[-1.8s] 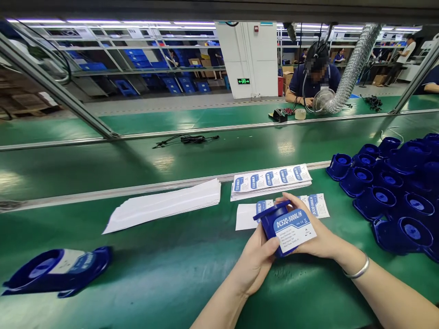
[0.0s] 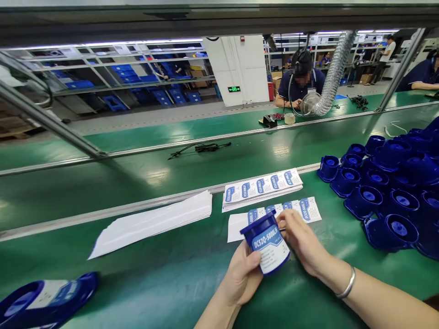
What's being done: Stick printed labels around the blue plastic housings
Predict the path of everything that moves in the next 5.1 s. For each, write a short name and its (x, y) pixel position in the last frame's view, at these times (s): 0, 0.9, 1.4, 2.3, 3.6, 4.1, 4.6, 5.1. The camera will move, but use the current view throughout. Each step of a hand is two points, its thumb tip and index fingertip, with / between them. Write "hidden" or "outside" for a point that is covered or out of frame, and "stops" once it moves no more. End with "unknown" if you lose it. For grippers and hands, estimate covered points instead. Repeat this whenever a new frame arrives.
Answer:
blue plastic housing: (266, 243) (276, 263) (279, 247) (279, 255) (279, 248) (278, 241) stops
blue and white printed label: (270, 249) (277, 269) (277, 251) (279, 260) (279, 253) (277, 245) (280, 251) (279, 246)
left hand: (263, 252)/(269, 228) (281, 245)/(290, 240) (291, 252)/(285, 231) (275, 233)/(287, 235) (273, 232)/(282, 227) (290, 249)/(280, 222) (273, 233)/(279, 226) (286, 248)/(278, 222)
right hand: (286, 214)/(280, 221) (284, 244)/(265, 234) (281, 234)/(272, 224) (286, 230)/(275, 220) (287, 226)/(279, 211) (287, 222)/(279, 208) (289, 222)/(278, 213) (289, 220)/(283, 205)

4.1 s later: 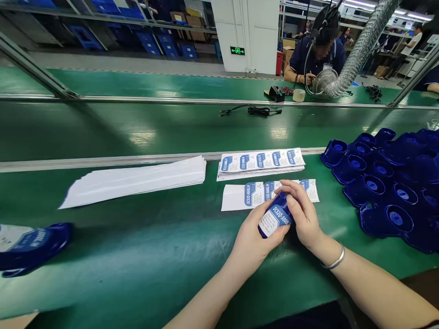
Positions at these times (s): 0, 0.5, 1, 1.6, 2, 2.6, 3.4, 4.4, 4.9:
blue plastic housing: (276, 217) (278, 220) (279, 216) (284, 217) (284, 213) (285, 211) (276, 207) (268, 207) (68, 257)
blue and white printed label: (274, 220) (276, 227) (280, 220) (285, 222) (286, 217) (287, 211) (277, 207) (271, 206) (150, 229)
left hand: (287, 225)/(278, 199) (272, 208)/(277, 203) (283, 223)/(277, 199) (272, 208)/(276, 201) (280, 217)/(274, 199) (297, 234)/(276, 197) (281, 221)/(264, 192) (267, 213)/(253, 183) (114, 231)/(82, 217)
right hand: (289, 199)/(281, 184) (292, 199)/(281, 189) (292, 197)/(287, 181) (295, 195)/(287, 179) (292, 192)/(288, 177) (290, 186)/(288, 179) (289, 185)/(282, 183) (292, 186)/(280, 183) (279, 203)/(271, 199)

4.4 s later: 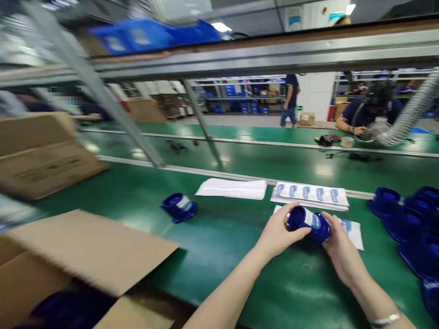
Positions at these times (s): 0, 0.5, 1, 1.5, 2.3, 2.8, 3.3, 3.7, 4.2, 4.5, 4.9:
blue plastic housing: (309, 224) (204, 215) (184, 216) (183, 209) stops
blue and white printed label: (312, 220) (243, 214) (188, 210) hidden hidden hidden hidden (186, 201) stops
blue plastic housing: hidden hidden hidden hidden hidden outside outside (324, 203) (293, 216) (296, 221) (297, 213)
blue and white printed label: (295, 216) (295, 216) (295, 216) (295, 216) (290, 208) outside outside (358, 181) (333, 221) (334, 227) (336, 223)
left hand: (307, 229)/(299, 203) (216, 211)/(207, 199) (188, 212)/(185, 202) (229, 194)/(222, 177) unknown
right hand: (332, 213)/(321, 210) (318, 224)/(311, 222) (315, 225)/(309, 223) (323, 218)/(319, 209) (298, 201)/(300, 202) outside outside (325, 215)/(355, 193) (333, 221)/(336, 218) (330, 224)/(333, 213) (333, 217)/(334, 217)

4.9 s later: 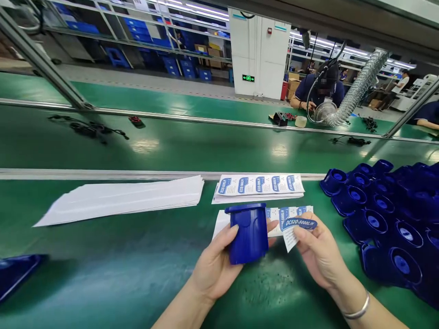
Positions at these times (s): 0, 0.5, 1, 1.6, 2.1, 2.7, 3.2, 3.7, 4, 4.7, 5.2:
blue plastic housing: (248, 233) (249, 234) (262, 242) (265, 239) stops
blue and white printed label: (298, 231) (297, 236) (292, 248) (288, 246) stops
left hand: (235, 226)/(254, 217) (246, 223)/(258, 221) (266, 233)/(258, 208) (268, 234)/(265, 210) (266, 239)/(261, 212) (266, 241)/(259, 212) (265, 240)/(259, 213) (266, 240)/(259, 212) (266, 240)/(260, 214) (276, 249)/(265, 213) (273, 252)/(261, 212)
right hand: (295, 231)/(296, 225) (292, 240)/(294, 232) (284, 253)/(294, 247) (279, 252)/(287, 246) (280, 249)/(286, 240) (279, 250)/(286, 242) stops

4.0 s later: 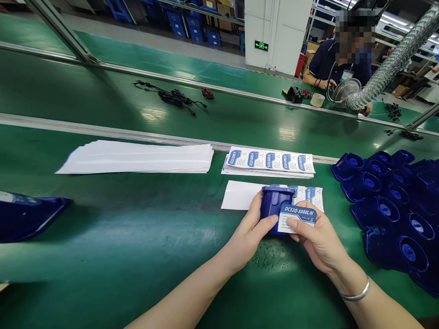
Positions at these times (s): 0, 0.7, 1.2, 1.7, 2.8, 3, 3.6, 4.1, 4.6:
left hand: (275, 211)/(269, 187) (285, 220)/(275, 187) (283, 222)/(270, 185) (281, 221)/(266, 186) (285, 218)/(272, 188) (287, 222)/(275, 188) (290, 226)/(281, 190) (289, 227)/(279, 190) (271, 202)/(273, 183)
right hand: (288, 221)/(295, 218) (289, 220)/(296, 218) (289, 221)/(295, 218) (289, 221)/(295, 220) (293, 212)/(293, 214) (293, 214)/(297, 219) (297, 215)/(300, 221) (297, 213)/(299, 221) (299, 233)/(291, 208)

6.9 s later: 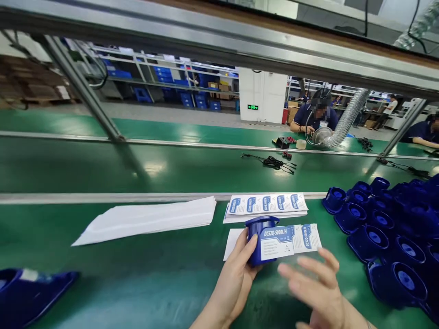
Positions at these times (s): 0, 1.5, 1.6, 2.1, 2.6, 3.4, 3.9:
blue plastic housing: (261, 240) (281, 268) (281, 270) (277, 268) (291, 286) (296, 288) (294, 291)
blue and white printed label: (277, 242) (291, 277) (291, 280) (283, 279) (289, 292) (294, 295) (294, 303)
left hand: (257, 232)/(259, 221) (287, 279)/(279, 240) (288, 285)/(279, 244) (277, 279)/(275, 243) (276, 266)/(300, 280) (291, 261)/(301, 276) (302, 276)/(298, 276)
right hand: (297, 318)/(287, 289) (300, 254)/(314, 278) (299, 256)/(308, 280) (296, 247)/(288, 260) (316, 246)/(288, 237) (309, 263)/(287, 251) (294, 259)/(284, 247)

